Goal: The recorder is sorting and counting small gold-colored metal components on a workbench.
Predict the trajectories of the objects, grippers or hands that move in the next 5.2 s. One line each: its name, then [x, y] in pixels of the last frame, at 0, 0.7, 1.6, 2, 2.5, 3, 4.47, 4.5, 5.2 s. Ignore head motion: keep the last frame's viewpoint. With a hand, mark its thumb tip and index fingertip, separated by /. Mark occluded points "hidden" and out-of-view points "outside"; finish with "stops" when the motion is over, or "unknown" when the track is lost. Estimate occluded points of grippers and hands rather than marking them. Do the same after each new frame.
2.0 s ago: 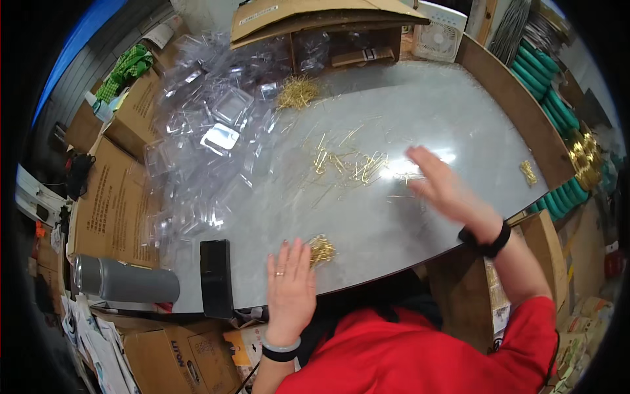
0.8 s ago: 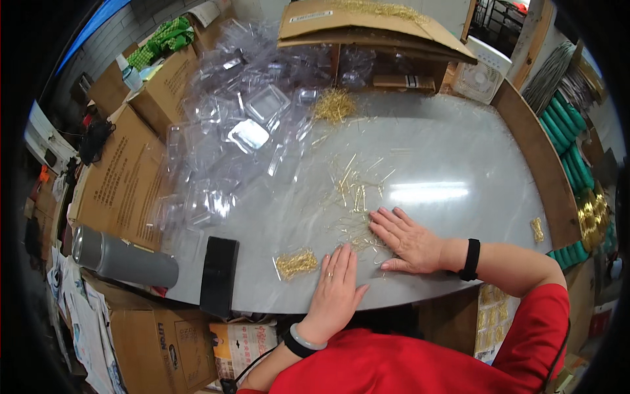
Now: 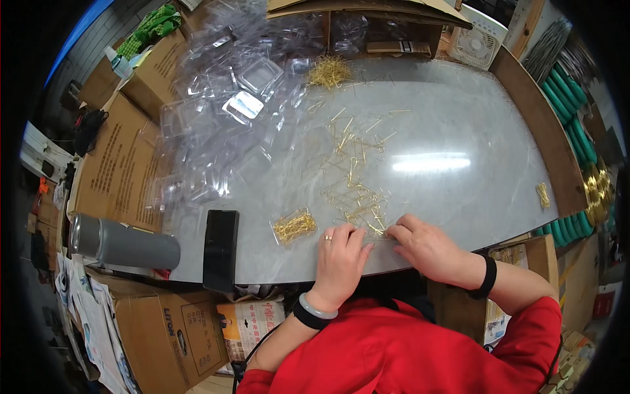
bunch of gold metal pins: [364, 214] [363, 216] [370, 234] [372, 237] [372, 236] [372, 235] [350, 245] [350, 246] [358, 245]
left hand: [368, 249]/[361, 229] [366, 252]/[361, 231] [368, 249]/[356, 219] [370, 245]/[351, 212] [368, 251]/[360, 219] [365, 249]/[353, 211] [341, 271]/[328, 242] [339, 271]/[326, 243] [348, 257]/[349, 224]
right hand: [396, 254]/[392, 233] [379, 230]/[371, 221] [365, 199]/[355, 193] [376, 208]/[366, 202] [368, 190]/[374, 172] [376, 219]/[365, 212] [365, 259]/[362, 232] stops

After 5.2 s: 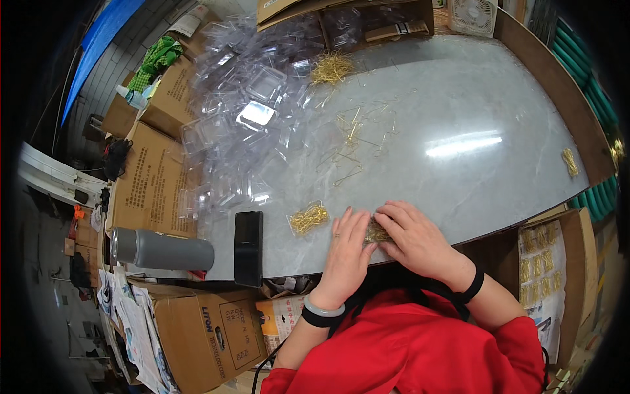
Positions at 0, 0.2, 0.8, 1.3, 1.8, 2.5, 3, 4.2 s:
bunch of gold metal pins: [376, 232] [378, 233] [386, 231] [393, 230] [400, 225] [393, 225] [386, 230] [386, 226]
left hand: [369, 245]/[366, 213] [374, 247]/[370, 215] [389, 258]/[379, 216] [390, 246]/[380, 203] [388, 243]/[390, 212] [388, 240]/[380, 204] [384, 243]/[374, 203] [382, 243]/[372, 201]
right hand: [385, 243]/[380, 215] [392, 241]/[381, 217] [388, 247]/[381, 215] [404, 237]/[395, 207] [407, 249]/[408, 208] [398, 222]/[396, 195] [392, 238]/[385, 213] [395, 233]/[387, 221]

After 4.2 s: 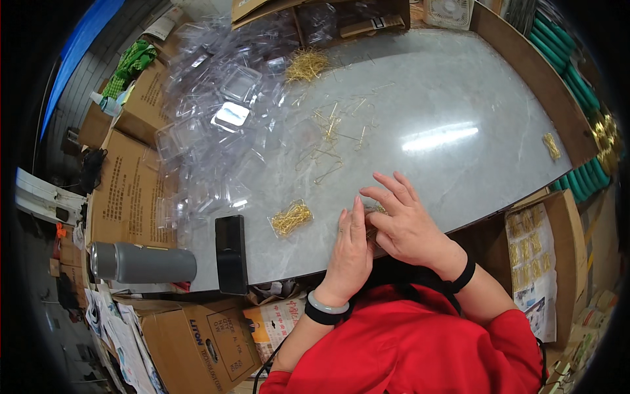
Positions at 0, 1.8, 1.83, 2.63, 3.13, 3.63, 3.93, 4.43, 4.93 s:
clear plastic tray of gold pins: [291, 219] [291, 219] [291, 219] [351, 304] [352, 290] [348, 227] [345, 228] [365, 220] [366, 220]
bunch of gold metal pins: [372, 221] [368, 227] [368, 227] [364, 232] hidden hidden hidden hidden hidden
left hand: [369, 239]/[356, 196] [319, 239]/[307, 240] [301, 237]/[292, 238] [324, 298]/[325, 302] [339, 291]/[343, 292] [338, 232]/[327, 209] [353, 235]/[332, 208] [362, 234]/[348, 202] [361, 235]/[350, 206]
right hand: [382, 227]/[372, 215] [391, 227]/[376, 212] [391, 227]/[376, 212] [386, 232]/[369, 218] [376, 290]/[357, 276] [363, 228]/[353, 213] [366, 228]/[354, 215] [398, 208]/[392, 183] [380, 227]/[373, 203]

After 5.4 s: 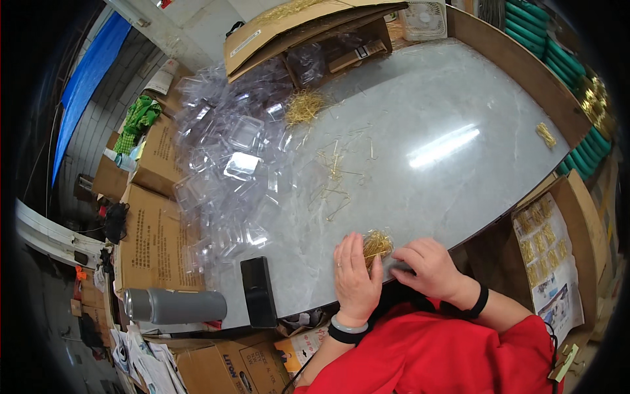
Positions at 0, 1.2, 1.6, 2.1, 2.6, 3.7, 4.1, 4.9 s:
clear plastic tray of gold pins: [374, 246] [374, 247] [373, 249] [373, 250] [372, 253] [370, 251] [367, 250] [360, 257]
left hand: [377, 257]/[359, 236] [378, 258]/[362, 238] [375, 260]/[359, 240] [377, 263]/[358, 240] [372, 264]/[360, 241] [369, 261]/[355, 242] [369, 260]/[357, 242] [330, 273]/[333, 238]
right hand: [398, 268]/[398, 254] [397, 256]/[389, 231] [381, 254]/[371, 224] [373, 249]/[368, 220] [367, 270]/[362, 230] [372, 263]/[374, 223] [388, 266]/[379, 246] [363, 275]/[350, 244]

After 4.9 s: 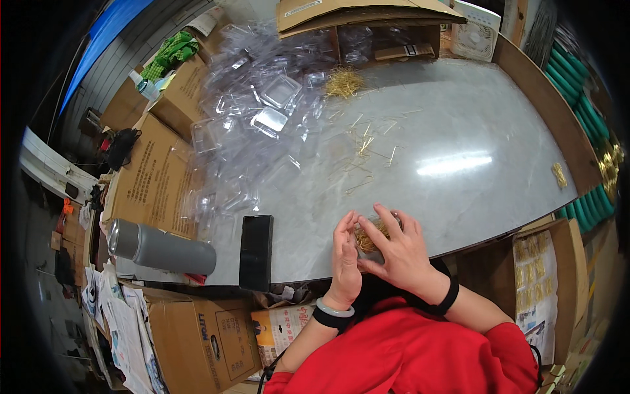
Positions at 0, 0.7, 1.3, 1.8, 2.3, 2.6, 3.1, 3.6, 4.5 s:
clear plastic tray of gold pins: [373, 236] [400, 221] [412, 219] [410, 218] [404, 231] [404, 233] [404, 232] [394, 235] [404, 229]
left hand: [343, 244]/[350, 212] [391, 260]/[379, 231] [386, 249]/[378, 220] [403, 234]/[396, 206] [401, 245]/[396, 220] [399, 244]/[393, 218] [396, 246]/[391, 218] [394, 259]/[368, 206] [400, 247]/[394, 217]
right hand: [370, 257]/[366, 222] [393, 240]/[396, 207] [398, 238]/[406, 203] [417, 232]/[418, 191] [407, 252]/[415, 213] [406, 240]/[406, 209] [402, 247]/[408, 203] [388, 249]/[400, 204] [412, 234]/[411, 208]

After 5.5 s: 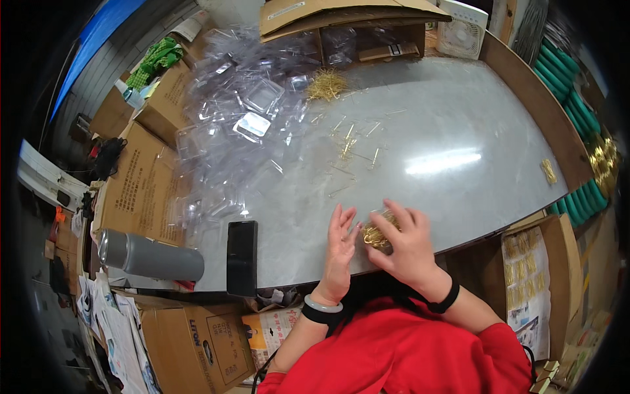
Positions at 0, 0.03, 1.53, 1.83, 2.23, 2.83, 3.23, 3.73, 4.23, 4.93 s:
clear plastic tray of gold pins: [381, 230] [385, 228] [397, 225] [399, 229] [397, 228] [393, 230] [382, 227] [366, 239] [372, 234] [369, 235]
left hand: [357, 246]/[340, 206] [353, 244]/[338, 205] [385, 237]/[385, 204] [388, 243]/[388, 216] [389, 242]/[385, 215] [388, 245]/[385, 217] [357, 232]/[344, 204] [358, 255]/[345, 218] [363, 236]/[357, 215] [367, 232]/[356, 212]
right hand: [372, 248]/[375, 214] [374, 246]/[377, 212] [395, 237]/[399, 205] [404, 234]/[405, 204] [403, 250]/[413, 216] [402, 235]/[406, 207] [387, 243]/[392, 209] [383, 262]/[388, 224] [387, 243]/[388, 225] [388, 242]/[383, 228]

